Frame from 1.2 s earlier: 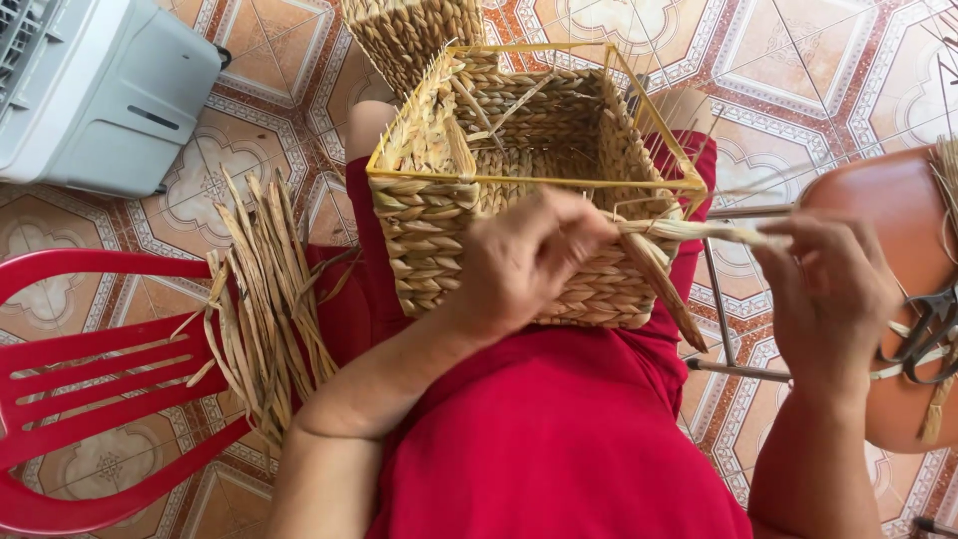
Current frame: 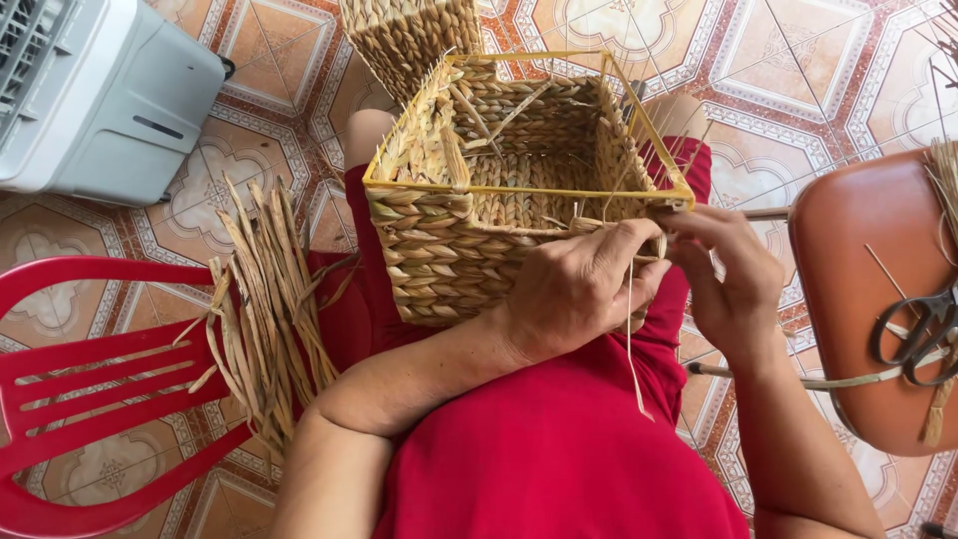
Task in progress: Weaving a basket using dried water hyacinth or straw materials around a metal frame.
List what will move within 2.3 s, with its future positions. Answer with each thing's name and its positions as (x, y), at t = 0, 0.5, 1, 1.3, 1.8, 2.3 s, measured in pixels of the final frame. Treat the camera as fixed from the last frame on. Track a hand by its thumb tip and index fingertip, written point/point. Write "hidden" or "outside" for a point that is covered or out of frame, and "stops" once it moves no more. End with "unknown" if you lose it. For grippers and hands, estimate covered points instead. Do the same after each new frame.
short dried water hyacinth strand: hidden (697, 176) (714, 220) (716, 218) (705, 209) (695, 221)
long dried water hyacinth strand: (816, 383) (686, 268) (705, 312) stops
left hand: (665, 261)/(648, 230) (663, 221)/(662, 200) (523, 225)/(529, 219) (424, 215)/(410, 192) (414, 210)/(411, 199) (640, 234)/(656, 210)
right hand: (679, 239)/(680, 219) (706, 193)/(727, 178) (759, 224)/(765, 215) (759, 204)/(748, 217) (739, 206)/(736, 202) (742, 234)/(741, 227)

